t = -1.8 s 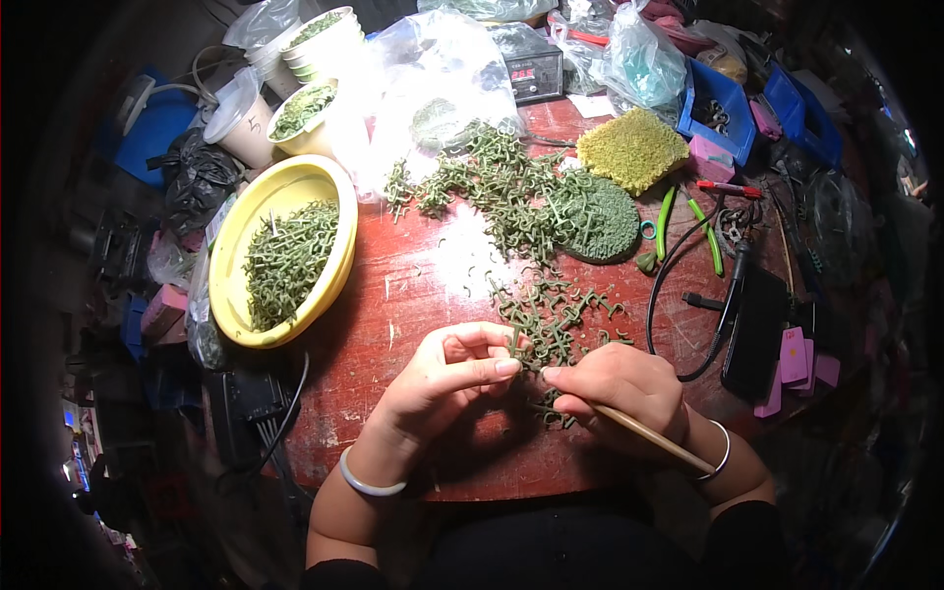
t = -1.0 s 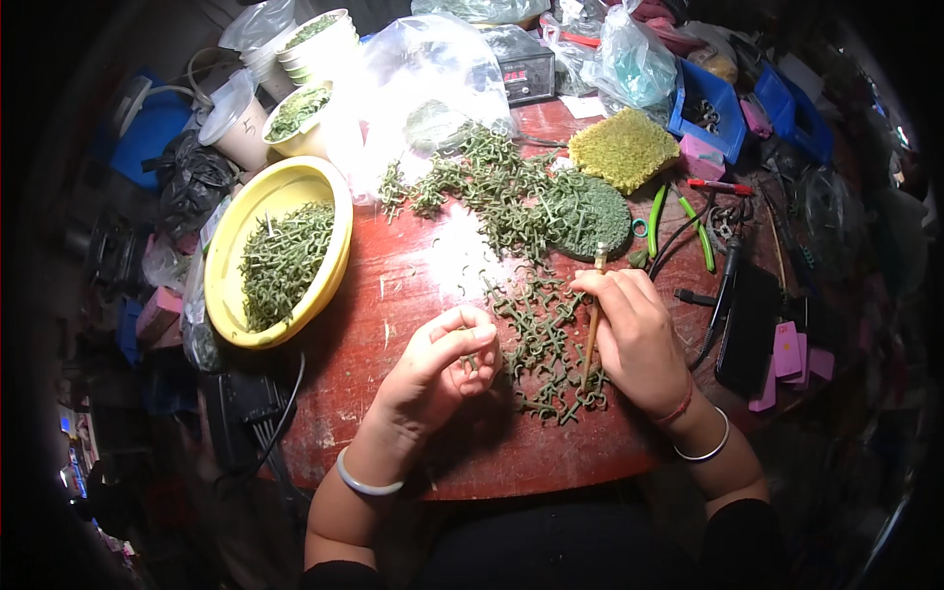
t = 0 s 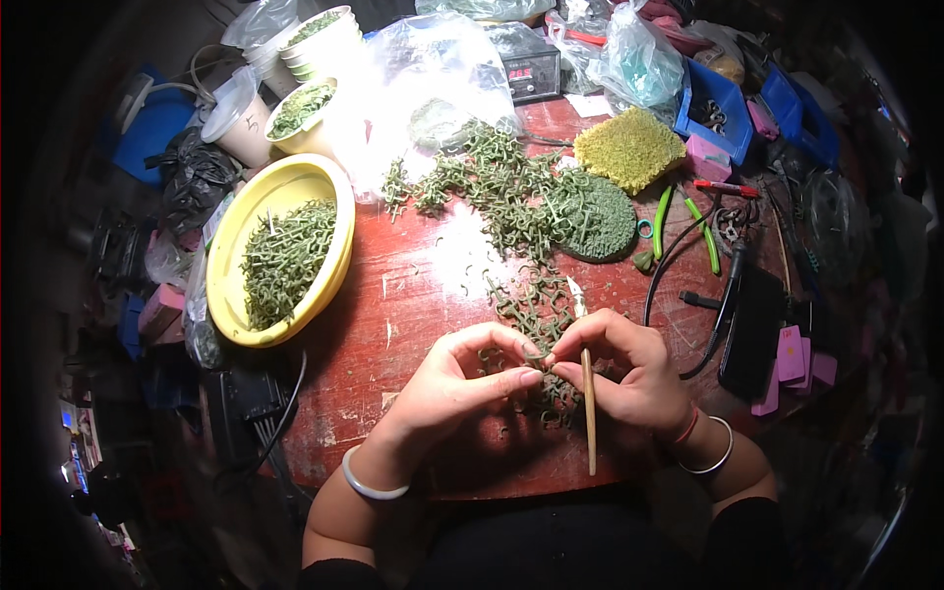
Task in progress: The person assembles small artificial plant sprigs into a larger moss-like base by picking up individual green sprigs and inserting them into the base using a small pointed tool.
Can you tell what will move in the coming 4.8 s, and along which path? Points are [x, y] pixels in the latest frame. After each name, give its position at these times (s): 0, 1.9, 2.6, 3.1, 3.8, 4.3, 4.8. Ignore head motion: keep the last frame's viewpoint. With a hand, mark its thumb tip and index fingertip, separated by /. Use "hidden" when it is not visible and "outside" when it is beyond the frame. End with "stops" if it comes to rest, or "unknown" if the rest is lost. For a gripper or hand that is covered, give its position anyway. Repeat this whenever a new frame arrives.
wooden-handled craft knife: [587, 372] [642, 379] [643, 361] [646, 364] [640, 377] stops
small green plastic sprig: [538, 361] [520, 347] [516, 343] [525, 349] [535, 362] stops
left hand: [532, 377]/[536, 351] [515, 367]/[527, 344] [510, 361]/[513, 345] [519, 364]/[527, 348] [528, 375]/[532, 351] [538, 375]/[539, 360] [532, 370]/[526, 357]
right hand: [562, 371]/[561, 347] [583, 375]/[581, 362] [588, 366]/[580, 355] [590, 374]/[585, 370] [577, 380]/[577, 367] stops

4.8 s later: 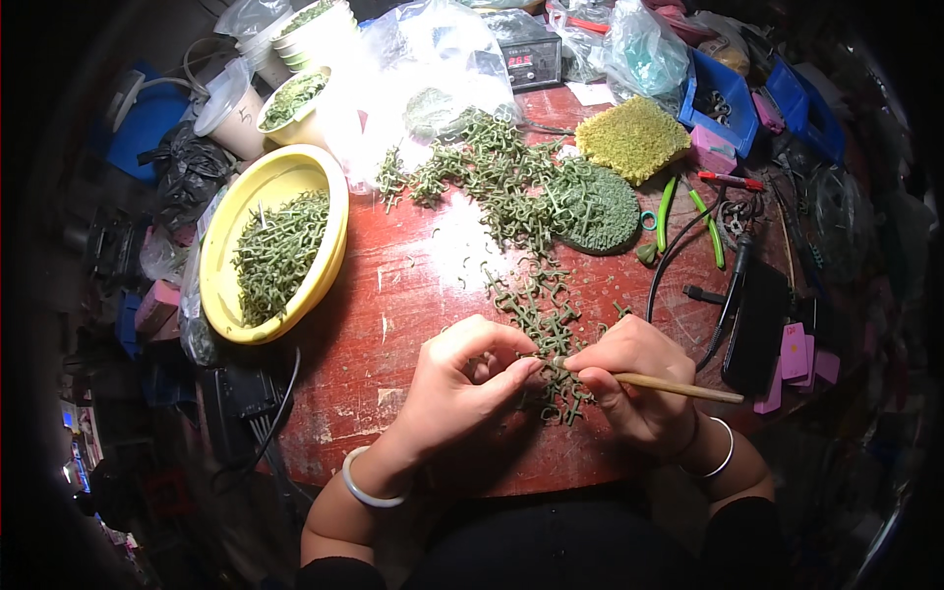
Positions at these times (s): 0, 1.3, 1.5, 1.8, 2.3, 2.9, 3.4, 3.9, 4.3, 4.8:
wooden-handled craft knife: [640, 381] [638, 388] [641, 380] [637, 385] [641, 380] [645, 388] [641, 395] [641, 394] [673, 371] [657, 365]
right hand: [576, 378]/[581, 369] [569, 386]/[577, 373] [576, 382]/[581, 367] [571, 384]/[579, 371] [574, 382]/[580, 372] [577, 389]/[582, 374] [571, 395]/[578, 374] [569, 394]/[577, 372] [608, 364]/[607, 350] [598, 354]/[595, 340]

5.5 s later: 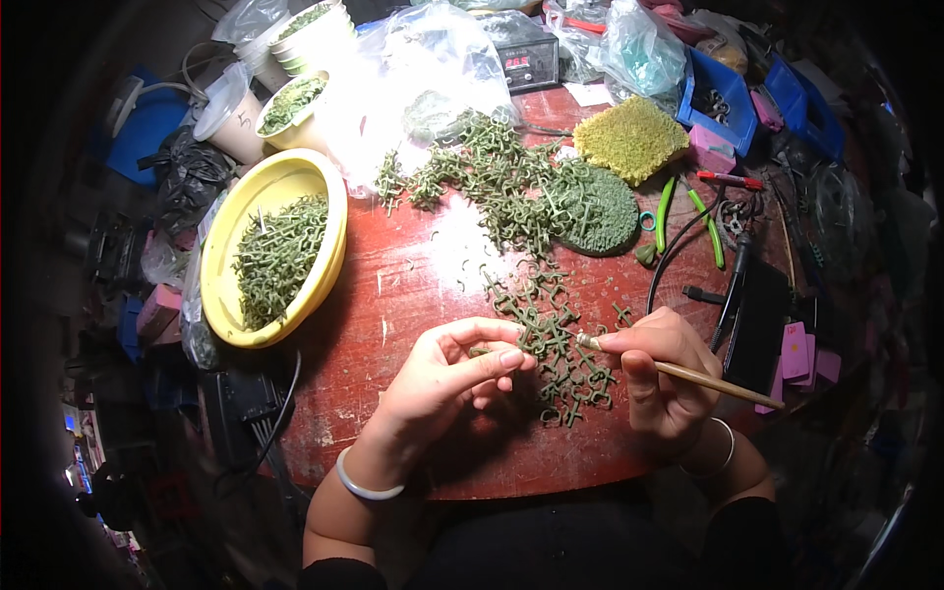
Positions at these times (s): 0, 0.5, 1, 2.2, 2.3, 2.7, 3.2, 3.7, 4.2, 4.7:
wooden-handled craft knife: [673, 370] [637, 396] [659, 370] [637, 400] [629, 402] [615, 408] [613, 409] [602, 417] [609, 413] [621, 404]
left hand: [511, 354]/[520, 332] [505, 349]/[519, 325] stops
right hand: [611, 358]/[610, 341] [574, 390]/[575, 366] [594, 365]/[596, 351] [577, 389]/[577, 361] [575, 392]/[572, 363] [560, 400]/[560, 369] [557, 401]/[557, 370] [553, 398]/[548, 378] [559, 402]/[556, 373] [564, 391]/[569, 363]

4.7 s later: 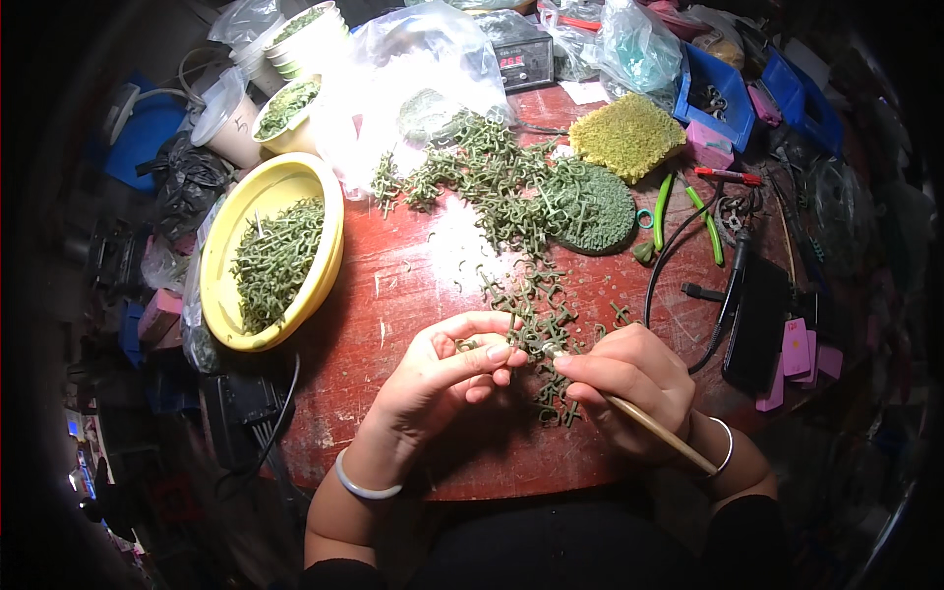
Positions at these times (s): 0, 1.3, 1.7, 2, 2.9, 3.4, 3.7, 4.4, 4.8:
wooden-handled craft knife: [619, 404] [628, 405] [616, 412] [616, 413] [623, 406] [613, 412] [615, 412] [639, 395] [594, 353]
small green plastic sprig: [513, 333] [516, 335] [515, 336] [515, 336] [504, 332] [508, 336] [509, 336] [488, 320] [477, 338]
left hand: [497, 348]/[509, 319] [498, 347]/[509, 319] [498, 350]/[508, 318] [499, 349]/[509, 317] [491, 345]/[508, 317] [496, 347]/[509, 320] [491, 349]/[511, 319] [466, 341]/[490, 303] [466, 336]/[466, 341]
right hand: [561, 392]/[566, 363] [560, 395]/[571, 367] [560, 401]/[560, 373] [563, 397]/[560, 372] [565, 394]/[568, 364] [557, 403]/[557, 372] [559, 404]/[559, 373] [584, 381]/[588, 356] [568, 358]/[576, 337]

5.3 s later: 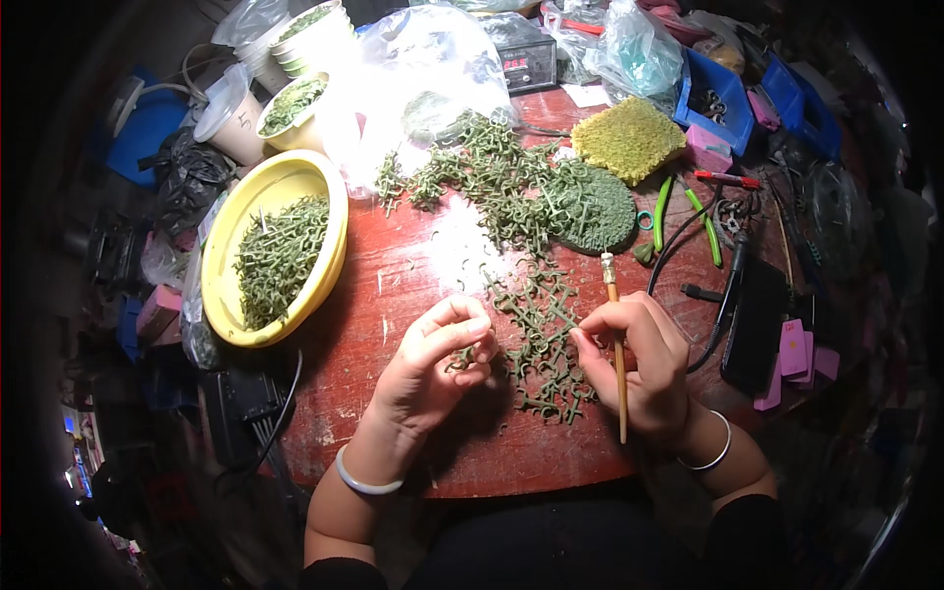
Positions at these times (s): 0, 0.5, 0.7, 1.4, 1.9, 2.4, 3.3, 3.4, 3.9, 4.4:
wooden-handled craft knife: [618, 339] [630, 336] [631, 333] [626, 340] [599, 357] [627, 357] [631, 387] [632, 391] stops
small green plastic sprig: [568, 330] [571, 333] [560, 333] [535, 351] [541, 346] [538, 348] stops
left hand: [480, 325]/[478, 322] [516, 345]/[519, 313] [522, 360]/[525, 333] [519, 356]/[523, 342] [524, 357]/[524, 339] [526, 359]/[528, 344] stops
right hand: [587, 338]/[595, 322] [583, 337]/[596, 322] [582, 338]/[595, 321] [581, 338]/[591, 320] [567, 354]/[571, 340] [580, 358]/[583, 324] [567, 380]/[575, 356] stops

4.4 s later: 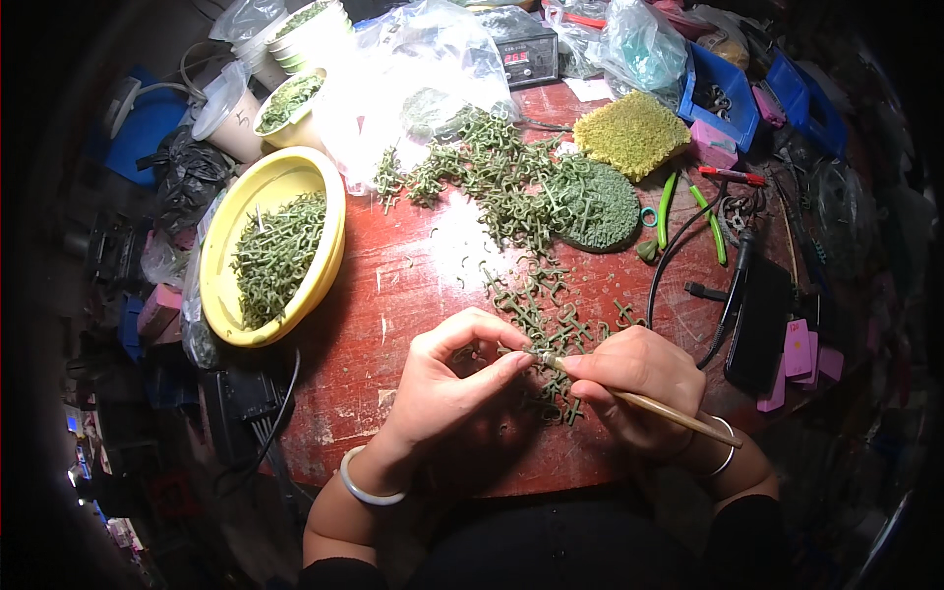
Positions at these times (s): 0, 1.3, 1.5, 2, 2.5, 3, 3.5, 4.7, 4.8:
wooden-handled craft knife: [633, 398] [610, 372] [607, 373] [657, 368] [657, 361] [655, 361] [643, 401] stops
left hand: [524, 361]/[522, 346] [532, 367]/[540, 339] [530, 363]/[539, 344] [528, 367]/[539, 351] [529, 371]/[540, 354] [530, 371]/[539, 353] [527, 364]/[535, 348] [523, 359]/[529, 342] [523, 359]/[529, 342]
right hand: [569, 387]/[577, 363] [567, 356]/[569, 348] [564, 362]/[565, 350] [597, 376]/[586, 361] [593, 371]/[588, 358] [591, 370]/[586, 358] [573, 397]/[578, 374] stops

